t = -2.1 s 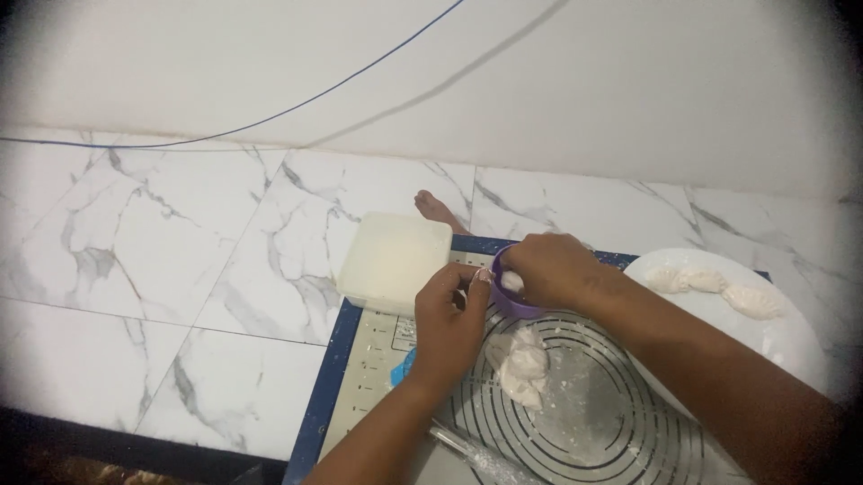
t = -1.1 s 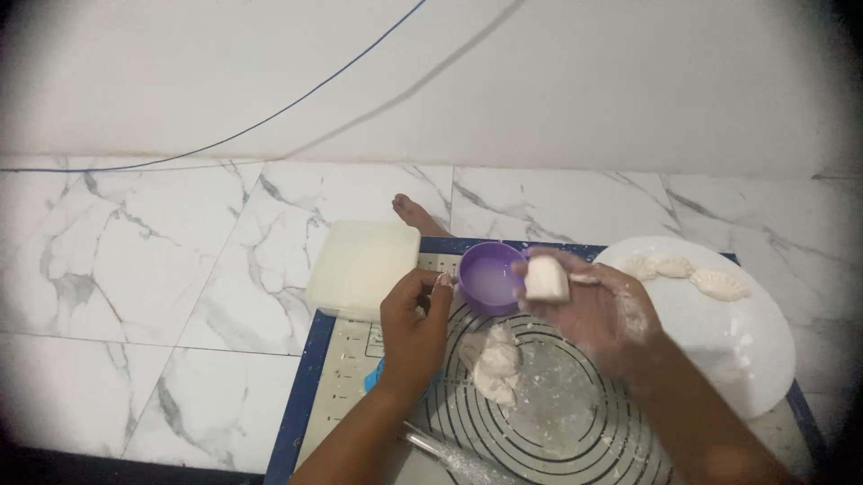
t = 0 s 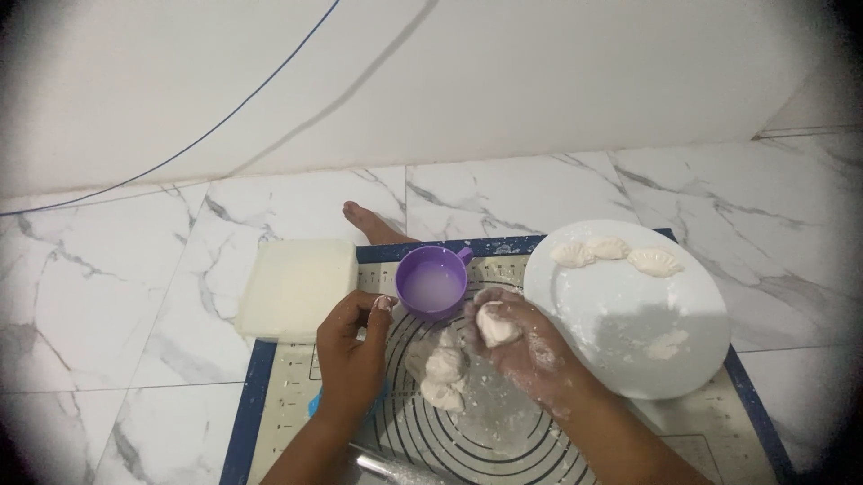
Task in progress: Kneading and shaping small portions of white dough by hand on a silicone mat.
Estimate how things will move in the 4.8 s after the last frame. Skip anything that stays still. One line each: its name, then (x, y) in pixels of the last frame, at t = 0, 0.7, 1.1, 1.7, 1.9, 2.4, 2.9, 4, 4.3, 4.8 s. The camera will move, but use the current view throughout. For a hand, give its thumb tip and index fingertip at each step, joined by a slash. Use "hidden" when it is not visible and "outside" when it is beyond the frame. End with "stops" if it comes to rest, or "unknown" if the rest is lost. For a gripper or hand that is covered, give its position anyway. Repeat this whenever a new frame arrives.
small white dough ball: (498, 325) (501, 317) (508, 324) (520, 334) (504, 311) (525, 335) (514, 309) (509, 300) (539, 292) (534, 326)
right hand: (491, 310)/(481, 299) (526, 287)/(495, 289) (505, 306)/(496, 293) (512, 292)/(514, 319) (516, 290)/(501, 280) (517, 283)/(517, 318) (532, 283)/(509, 269) (539, 280)/(519, 276) (552, 269)/(531, 264) (524, 288)/(523, 305)

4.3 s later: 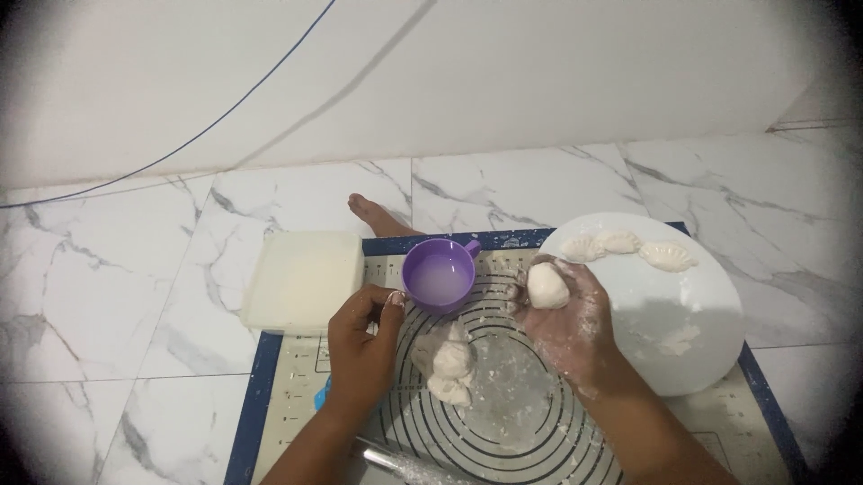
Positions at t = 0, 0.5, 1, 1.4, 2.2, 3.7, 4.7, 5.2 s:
small white dough ball: (547, 286) (542, 320) (533, 294) (517, 314) (540, 328) (525, 310) (539, 322) (530, 331)
left hand: (399, 303)/(407, 309) (397, 304)/(406, 307) (398, 301)/(407, 304) (399, 302)/(407, 307) (400, 303)/(408, 307) (399, 304)/(406, 308) (398, 302)/(407, 306) (423, 321)/(425, 305)
right hand: (561, 262)/(540, 257) (532, 281)/(532, 299) (548, 263)/(521, 261) (505, 300)/(498, 273) (543, 268)/(541, 315) (532, 285)/(507, 285) (541, 267)/(530, 306) (538, 269)/(523, 313)

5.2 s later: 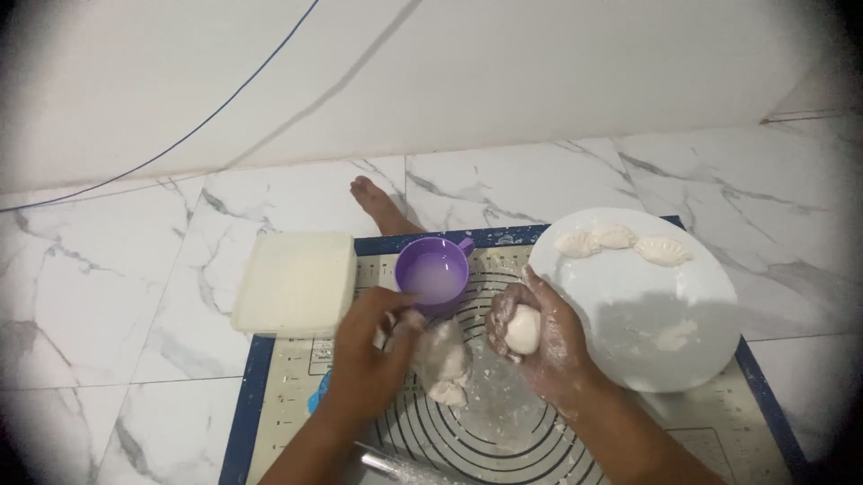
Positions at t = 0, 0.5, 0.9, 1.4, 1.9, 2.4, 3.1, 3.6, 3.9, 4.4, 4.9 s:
small white dough ball: (523, 329) (413, 345) (385, 328) (385, 348) (388, 306) (368, 339) (397, 318) (371, 340) (381, 347) (398, 321) (385, 336)
left hand: (415, 321)/(417, 305) (444, 354)/(434, 310) (368, 297)/(399, 310) (377, 292)/(382, 340) (379, 293)/(394, 272) (356, 287)/(368, 320) (390, 310)/(408, 280) (341, 281)/(376, 322) (367, 283)/(381, 338) (374, 291)/(405, 290) (390, 307)/(396, 296)
right hand: (530, 266)/(516, 311) (557, 268)/(458, 271) (557, 254)/(499, 265) (551, 257)/(509, 273) (553, 257)/(516, 268) (543, 261)/(515, 267) (538, 264)/(514, 269) (533, 267)/(509, 271) stops

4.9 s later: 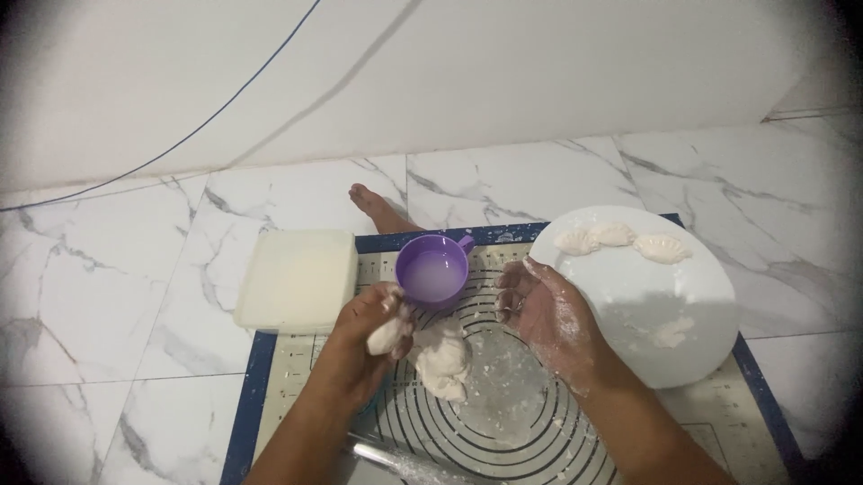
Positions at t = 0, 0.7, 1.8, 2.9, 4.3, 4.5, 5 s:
small white dough ball: (388, 331) (388, 350) (448, 338) (450, 343) (451, 312) stops
left hand: (394, 303)/(399, 292) (367, 275)/(391, 335) (450, 357)/(436, 291) (450, 357)/(422, 317) (441, 336)/(414, 309) (441, 340)/(416, 311) (443, 344)/(417, 318)
right hand: (534, 265)/(511, 268) (537, 265)/(515, 270) (454, 365)/(453, 313) (452, 372)/(447, 317) (466, 333)/(461, 290) (465, 334)/(466, 309) (466, 332)/(467, 316)

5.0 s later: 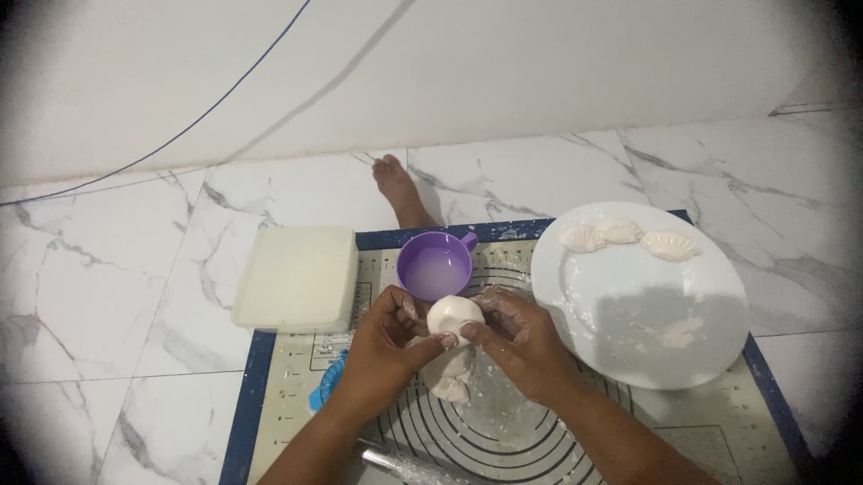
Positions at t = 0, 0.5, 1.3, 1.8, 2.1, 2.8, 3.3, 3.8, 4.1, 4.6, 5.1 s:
left hand: (444, 344)/(417, 318) (450, 350)/(441, 309) (451, 340)/(448, 308) (454, 349)/(442, 305) (452, 345)/(445, 306) (453, 343)/(447, 308) (452, 345)/(439, 295) (446, 339)/(448, 306) (451, 340)/(441, 294) (450, 344)/(441, 293) (446, 339)/(447, 306)
right hand: (467, 333)/(469, 316) (471, 334)/(457, 298) (474, 326)/(465, 309) (472, 322)/(464, 309) (473, 322)/(463, 309) (472, 319)/(460, 314) (472, 324)/(467, 310) (472, 322)/(462, 315) (479, 317)/(472, 306) (475, 324)/(473, 305) (472, 327)/(463, 305)

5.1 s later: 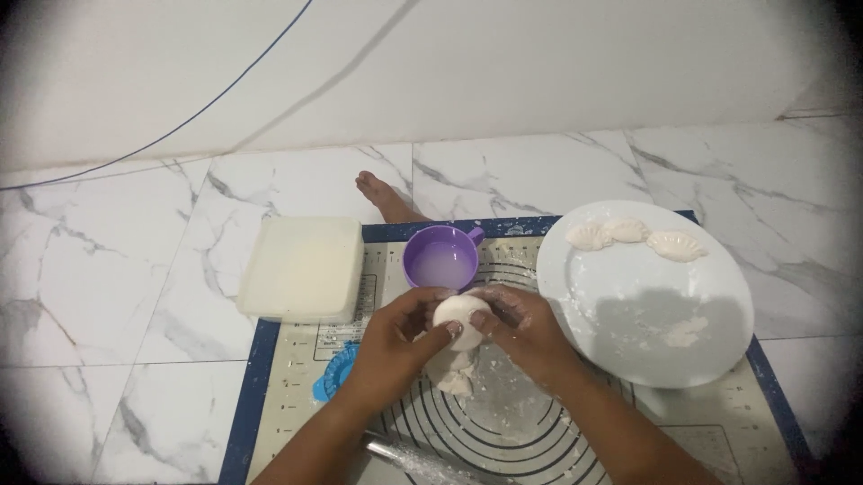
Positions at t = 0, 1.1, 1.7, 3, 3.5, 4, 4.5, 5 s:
small white dough ball: (461, 322) (527, 306) (539, 315) (546, 294) (540, 311) (532, 297) (547, 305) (540, 300)
left hand: (452, 334)/(454, 300) (439, 317)/(437, 283) (435, 309)/(441, 288) (430, 308)/(437, 290) stops
right hand: (478, 322)/(469, 300) (533, 278)/(518, 274) (541, 266)/(535, 286) (547, 269)/(527, 269) (541, 262)/(533, 290) (555, 266)/(524, 267) (547, 258)/(538, 277) (556, 262)/(530, 272)

